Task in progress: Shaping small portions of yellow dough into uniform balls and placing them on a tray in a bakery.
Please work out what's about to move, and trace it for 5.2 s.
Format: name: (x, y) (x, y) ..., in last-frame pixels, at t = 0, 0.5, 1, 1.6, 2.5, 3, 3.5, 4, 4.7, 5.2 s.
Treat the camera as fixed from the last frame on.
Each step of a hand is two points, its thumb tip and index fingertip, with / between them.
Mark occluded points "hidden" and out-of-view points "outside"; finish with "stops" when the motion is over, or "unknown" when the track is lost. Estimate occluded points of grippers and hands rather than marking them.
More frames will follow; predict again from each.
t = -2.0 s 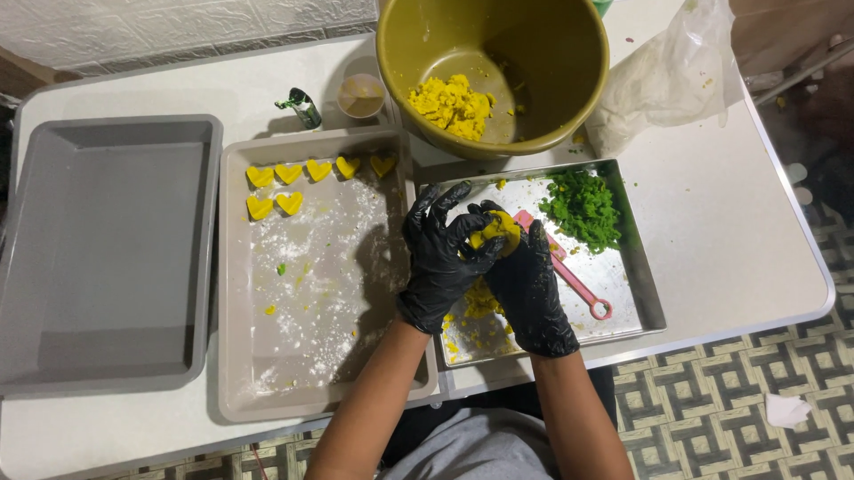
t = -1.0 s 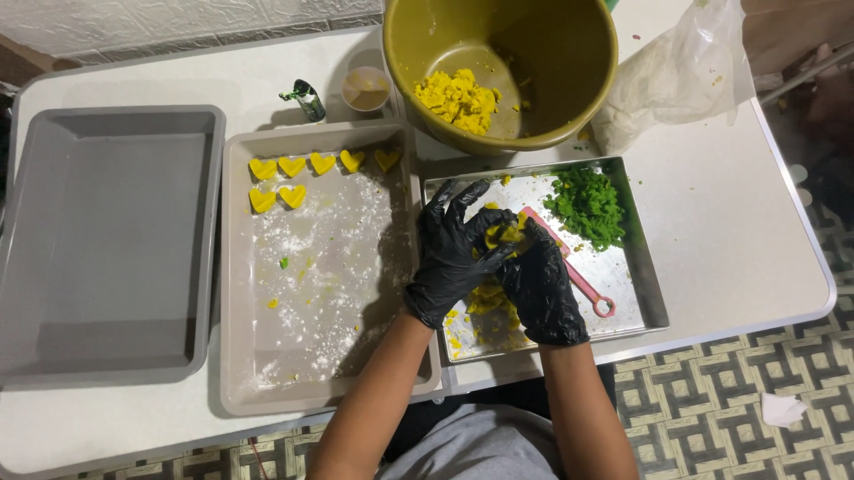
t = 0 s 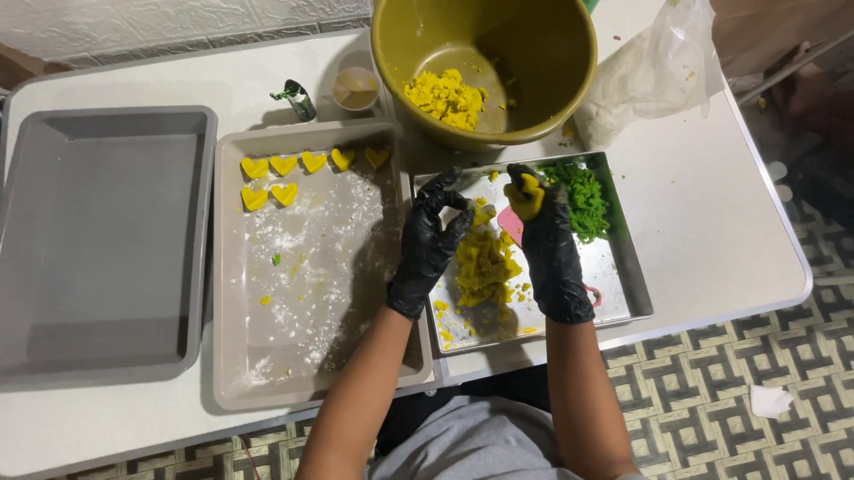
small metal heart cutter: (482, 212) (496, 212) (493, 223) (502, 227) (500, 226) (498, 225) (491, 229) (502, 228) (496, 224) (484, 217)
yellow dough heart: (482, 212) (496, 211) (493, 223) (502, 227) (500, 226) (498, 225) (491, 229) (502, 228) (496, 224) (484, 217)
yellow dough scrap: (526, 195) hidden hidden hidden hidden hidden hidden hidden hidden (482, 227)
left hand: (473, 212)/(466, 206) (493, 232)/(479, 186) (496, 235)/(495, 202) (498, 239)/(497, 205) (495, 238)/(493, 206) (492, 236)/(490, 204) (496, 240)/(491, 205) (501, 241)/(496, 208) (498, 237)/(494, 203) (493, 228)/(482, 194)
right hand: (522, 194)/(519, 186) (493, 214)/(496, 202) (504, 220)/(503, 207) (484, 226)/(491, 208) (489, 229)/(490, 216) (477, 229)/(482, 212) (498, 229)/(496, 219) (489, 230)/(486, 214) (492, 224)/(491, 210) (502, 222)/(507, 183)

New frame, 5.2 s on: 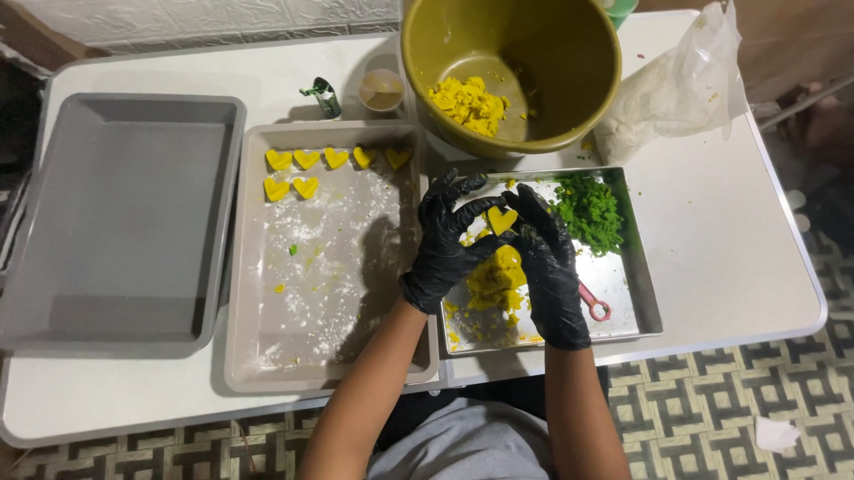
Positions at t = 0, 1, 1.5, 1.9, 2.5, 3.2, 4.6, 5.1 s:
small metal heart cutter: (500, 220) (331, 174) (333, 175) (324, 178) (326, 180) (325, 178) (323, 176) (328, 182)
yellow dough heart: (500, 220) (335, 176) (337, 176) (327, 180) (330, 182) (327, 178) (326, 176) (330, 183)
left hand: (509, 232)/(500, 198) (340, 192)/(324, 165) (340, 189)/(325, 167) (334, 190)/(322, 165) (333, 192)/(318, 172) (333, 194)/(322, 170) (338, 185)/(318, 170) (338, 195)/(321, 177)
right hand: (518, 226)/(525, 189) (341, 160)/(343, 154) (336, 177)/(337, 162) (337, 165)/(333, 157) (342, 161)/(340, 156) (321, 176)/(322, 165) (338, 157)/(332, 159) (331, 183)/(332, 171)

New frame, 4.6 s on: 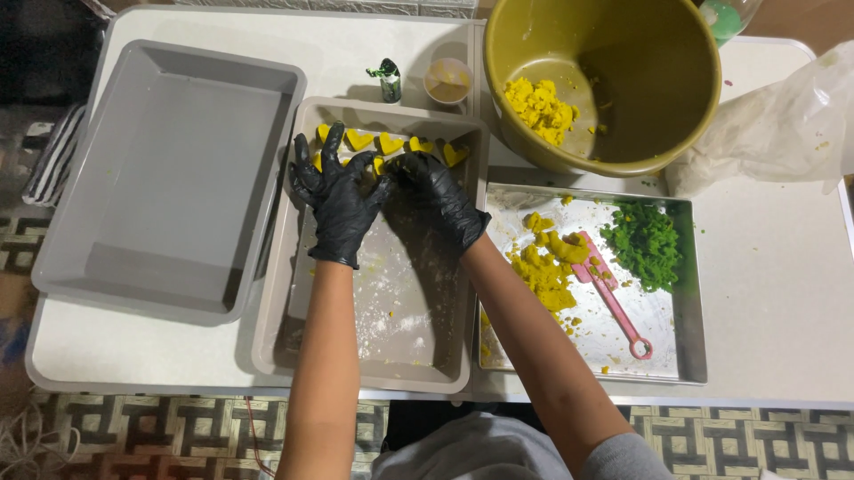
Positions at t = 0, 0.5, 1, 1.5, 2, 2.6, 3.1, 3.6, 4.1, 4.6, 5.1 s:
small metal heart cutter: (379, 167) (380, 173) (383, 171) (381, 169) (344, 150) (311, 142) (361, 140) (570, 227) (567, 226) (562, 221) (556, 214)
left hand: (391, 178)/(373, 159) (388, 188)/(374, 167) (384, 187)/(373, 164) (387, 187)/(375, 162) (365, 150)/(339, 133) (321, 144)/(303, 136) (375, 151)/(356, 122) (570, 237)/(567, 213) (569, 233)/(564, 212) (564, 227)/(559, 207) (557, 221)/(554, 203)
right hand: (400, 150)/(393, 152) (386, 175)/(386, 162) (375, 158)/(381, 147) (392, 169)/(392, 140) (414, 162)/(409, 131) (399, 149)/(396, 139) (611, 247)/(636, 222) (532, 316)/(555, 277) (553, 303)/(566, 282) (531, 343)/(564, 286) (537, 315)/(556, 286)

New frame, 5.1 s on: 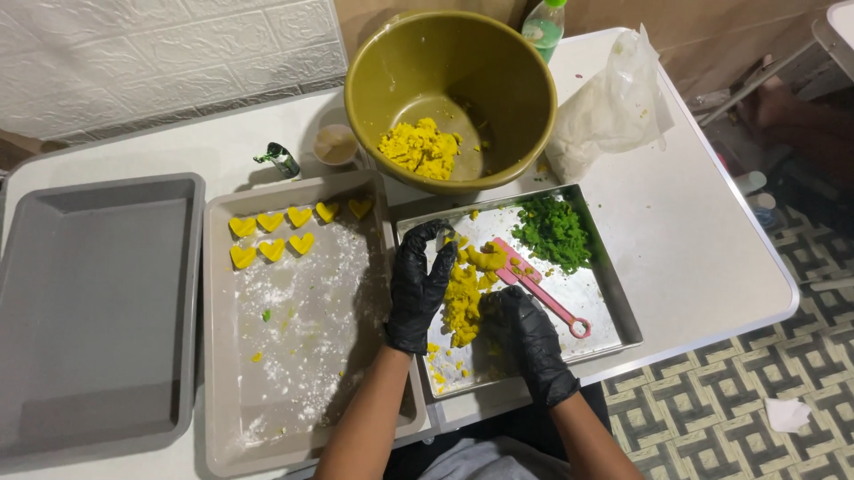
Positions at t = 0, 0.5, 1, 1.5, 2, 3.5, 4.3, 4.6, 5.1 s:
yellow dough ball: hidden (556, 274) (538, 286) (535, 296) (518, 272) (537, 298) (526, 299) (507, 275) (541, 296)
right hand: (486, 329)/(496, 296) (554, 262)/(539, 253) (548, 277)/(537, 257) (550, 265)/(537, 282) (535, 262)/(522, 259) (562, 263)/(543, 287) (539, 264)/(532, 288) (518, 274)/(503, 252) (563, 263)/(553, 294)

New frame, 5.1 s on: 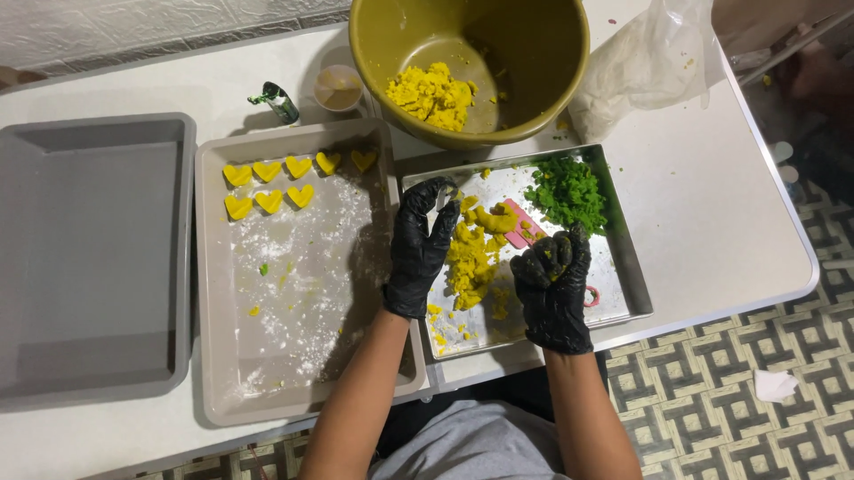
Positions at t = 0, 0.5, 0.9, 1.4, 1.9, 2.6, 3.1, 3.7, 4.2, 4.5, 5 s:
yellow dough ball: (552, 263) (542, 249) (541, 266) (543, 238) (538, 240) (546, 253) (546, 265) (538, 249) (521, 244) (522, 257) (503, 225)
right hand: (580, 228)/(566, 261) (567, 228)/(541, 212) (577, 226)/(551, 254) (577, 225)/(531, 208) (582, 227)/(543, 226) (582, 230)/(546, 235) (573, 231)/(544, 248) (565, 227)/(522, 209) (560, 219)/(525, 224) (549, 231)/(503, 217) (540, 214)/(509, 205)

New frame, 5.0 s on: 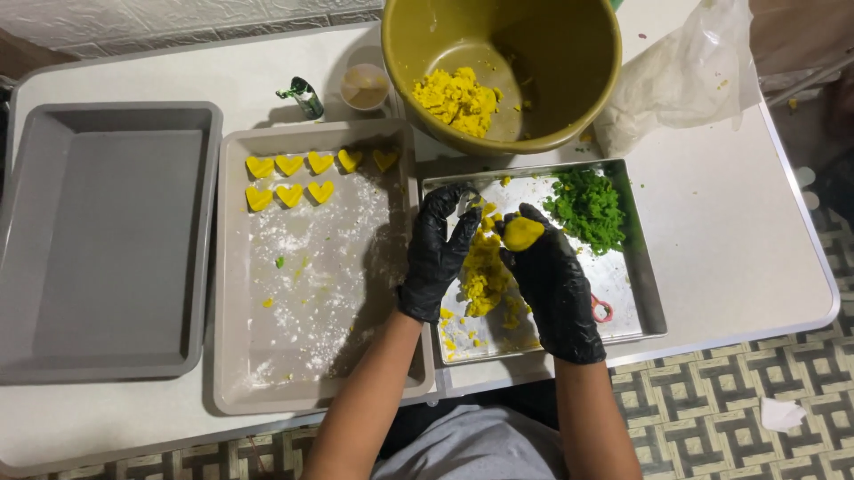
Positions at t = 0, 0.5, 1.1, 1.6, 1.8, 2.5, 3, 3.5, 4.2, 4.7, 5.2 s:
small metal heart cutter: (468, 200) (471, 200) (471, 200) (466, 199) (469, 199) (471, 203) (472, 203) (472, 201) (473, 201) (491, 221) (497, 241)
yellow dough ball: (522, 233) (559, 271) (551, 273) (560, 268) (557, 264) (566, 275) (551, 249) (534, 254) (529, 256) (514, 247) (516, 238)
left hand: (476, 212)/(466, 190) (477, 213)/(468, 191) (479, 213)/(470, 192) (475, 212)/(463, 191) (473, 214)/(463, 193) (480, 212)/(470, 190) (479, 215)/(466, 194) (481, 214)/(467, 192) (478, 216)/(467, 195) (502, 234)/(491, 201) (525, 256)/(520, 217)
right hand: (561, 225)/(529, 214) (595, 241)/(556, 221) (575, 238)/(542, 260) (586, 237)/(560, 241) (582, 226)/(552, 243) (590, 237)/(563, 264) (545, 252)/(543, 226) (529, 248)/(525, 231) (524, 252)/(519, 239) (550, 240)/(519, 234) (556, 224)/(517, 218)

